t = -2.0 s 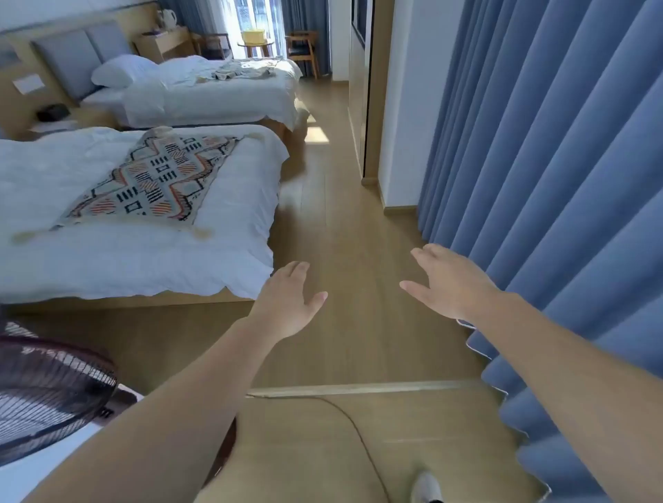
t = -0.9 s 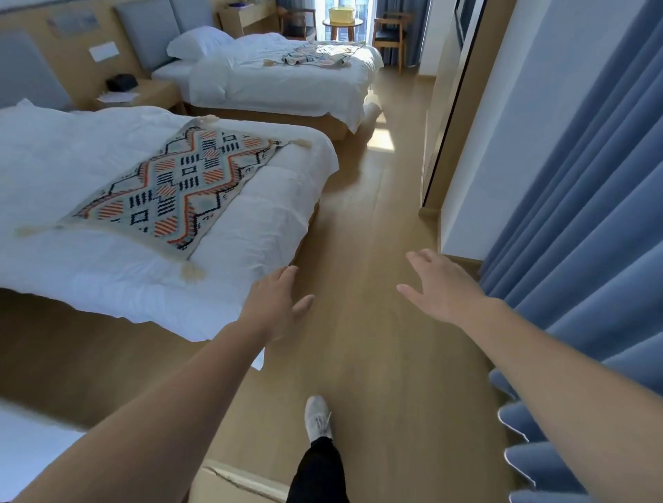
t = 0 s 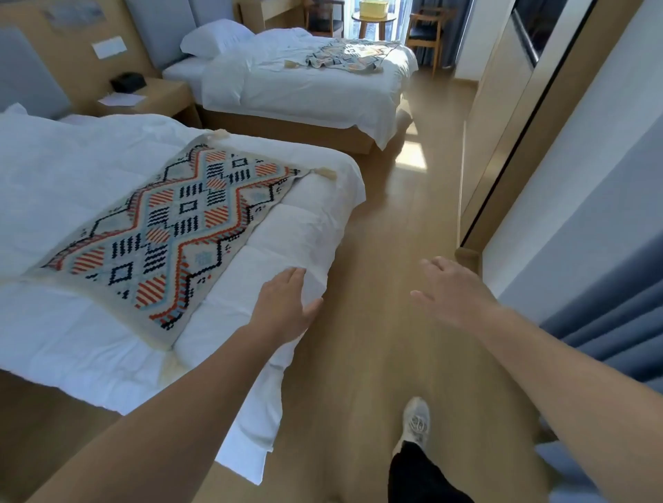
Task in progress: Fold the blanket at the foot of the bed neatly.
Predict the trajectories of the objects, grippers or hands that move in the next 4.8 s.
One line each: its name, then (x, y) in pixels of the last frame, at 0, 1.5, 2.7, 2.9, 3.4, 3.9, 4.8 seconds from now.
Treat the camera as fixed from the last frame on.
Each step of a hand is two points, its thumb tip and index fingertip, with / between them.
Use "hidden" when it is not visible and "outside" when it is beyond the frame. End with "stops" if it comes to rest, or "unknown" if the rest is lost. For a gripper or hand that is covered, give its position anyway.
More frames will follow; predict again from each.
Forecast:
patterned woven blanket with tassels: (174, 226) (174, 226) (174, 226) (174, 226) (174, 226) (188, 236) (191, 233)
left hand: (323, 294)/(302, 263) (285, 143)/(269, 139) (228, 116)/(211, 117) (218, 119)/(202, 120) (210, 143)/(195, 142) (217, 166)/(202, 163) (219, 150)/(209, 146)
right hand: (411, 288)/(422, 258) (320, 121)/(318, 115) (248, 109)/(242, 107) (238, 114)/(231, 111) (215, 135)/(208, 128) (207, 141)/(204, 140) (235, 134)/(231, 139)

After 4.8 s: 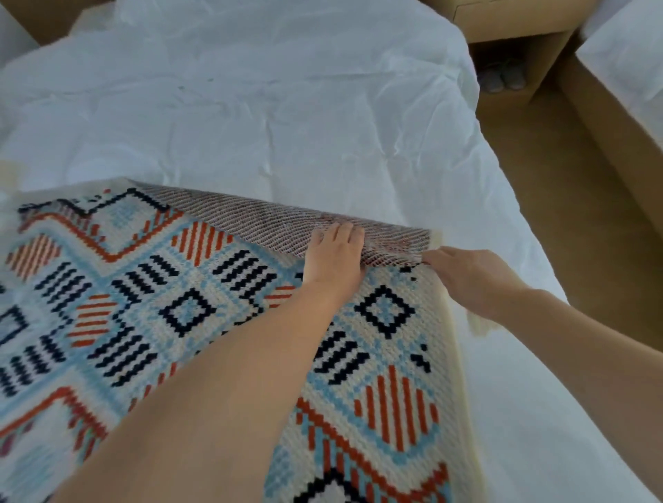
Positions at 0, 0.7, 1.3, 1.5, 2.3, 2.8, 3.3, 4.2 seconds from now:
patterned woven blanket with tassels: (186, 327) (192, 358) (195, 362) (195, 364) (206, 366) (185, 374) (231, 390) (270, 345)
left hand: (358, 260)/(357, 228) (306, 409)/(316, 413) outside outside outside outside outside (16, 408)/(38, 396)
right hand: (436, 265)/(420, 259) (466, 405)/(464, 409) outside outside (491, 378)/(464, 355) (443, 429)/(425, 394) outside (105, 407)/(101, 376)

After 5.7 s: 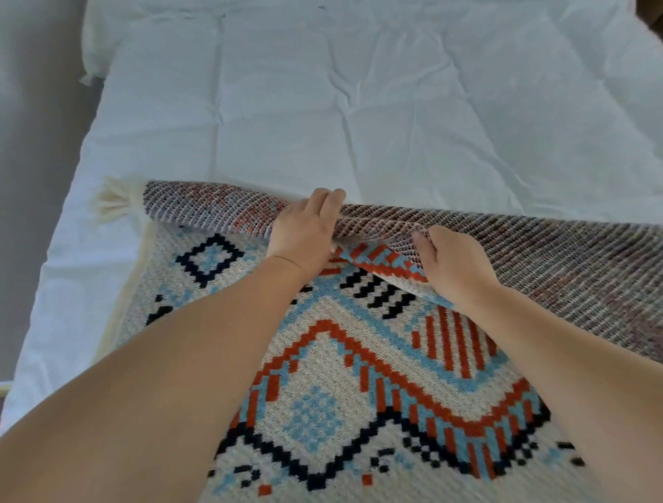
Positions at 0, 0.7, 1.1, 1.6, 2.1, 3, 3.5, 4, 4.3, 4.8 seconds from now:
patterned woven blanket with tassels: (456, 322) (460, 320) (434, 325) (415, 328) (409, 331) (426, 360) (433, 361) (426, 347) (435, 352) (447, 358)
left hand: (314, 229)/(337, 187) (252, 257)/(271, 212) (165, 306)/(183, 279) (188, 291)/(192, 282) (132, 317)/(135, 305) outside outside/(291, 456) (445, 449)/(457, 410) (442, 490)/(445, 454) (481, 401)/(447, 349)
right hand: (414, 230)/(429, 256) (413, 283)/(381, 253) (325, 337)/(313, 294) (281, 362)/(258, 302) (295, 361)/(263, 315) (344, 470)/(313, 408) (486, 492)/(489, 420) outside outside outside

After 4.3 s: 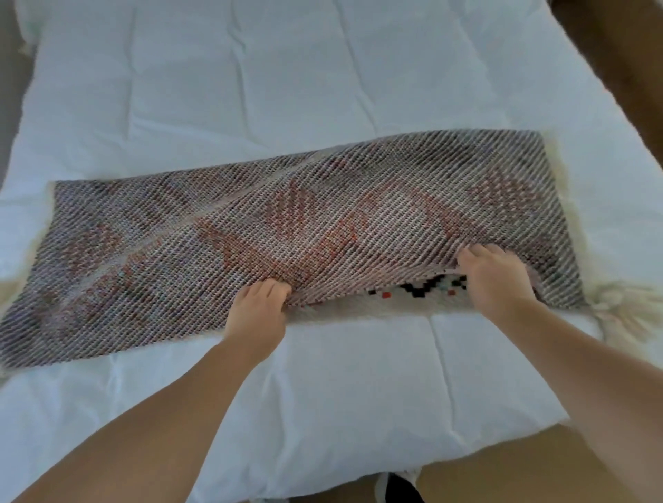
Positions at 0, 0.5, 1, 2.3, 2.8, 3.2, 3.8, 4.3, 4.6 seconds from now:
patterned woven blanket with tassels: (295, 239) (301, 240) (300, 247) (300, 247) (300, 247) (318, 242) (330, 229) (310, 233) (255, 236)
left hand: (274, 313)/(283, 295) (298, 252)/(284, 225) (203, 208)/(189, 184) (507, 229)/(486, 197) (583, 314)/(569, 259) (596, 295)/(606, 269) (611, 273)/(564, 294) (436, 293)/(448, 253) (330, 317)/(352, 224)
right hand: (480, 278)/(471, 269) (442, 257)/(442, 240) (290, 190)/(308, 163) (524, 191)/(533, 165) (555, 187)/(557, 163) (556, 174)/(550, 141) (563, 132)/(545, 107) (488, 56)/(475, 31) (380, 27)/outside

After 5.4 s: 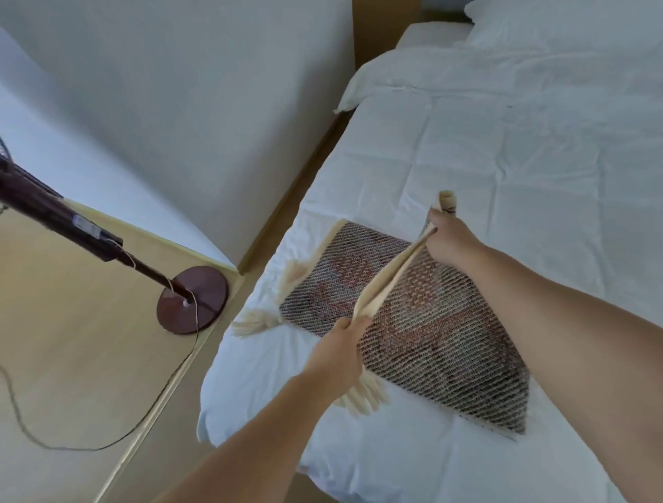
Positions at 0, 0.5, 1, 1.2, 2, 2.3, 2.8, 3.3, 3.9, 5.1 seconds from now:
patterned woven blanket with tassels: (414, 316) (380, 293) (386, 296) (404, 304) (404, 304) (404, 304) (404, 304) (404, 304) (395, 296) (340, 277)
left hand: (355, 345)/(372, 313) (293, 308)/(307, 280) (282, 304)/(298, 273) (313, 311)/(320, 295) (433, 305)/(429, 280) (385, 234)/(374, 215) (421, 281)/(411, 257) (497, 413)/(501, 384) (451, 366)/(457, 359) (330, 295)/(331, 272)
right hand: (432, 234)/(426, 217) (348, 225)/(348, 212) (322, 243)/(334, 227) (330, 252)/(345, 238) (462, 304)/(484, 289) (444, 275)/(465, 260) (468, 329)/(498, 324) (503, 308)/(513, 287) (487, 261)/(488, 246) (326, 236)/(336, 222)

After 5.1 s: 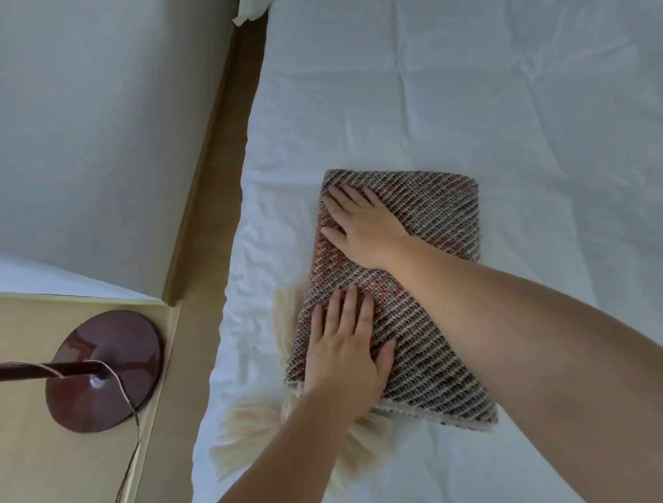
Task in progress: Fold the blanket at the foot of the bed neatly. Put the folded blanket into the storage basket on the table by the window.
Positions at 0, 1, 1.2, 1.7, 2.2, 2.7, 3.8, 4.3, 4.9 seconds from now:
patterned woven blanket with tassels: (394, 290) (404, 287) (403, 289) (568, 257) hidden hidden hidden hidden hidden
left hand: (392, 333)/(368, 286) (357, 287)/(319, 292) (356, 282)/(339, 283) (471, 245)/(441, 218) unknown
right hand: (328, 222)/(331, 191) (442, 262)/(458, 257) (442, 262)/(455, 248) (649, 201)/(657, 163) unknown

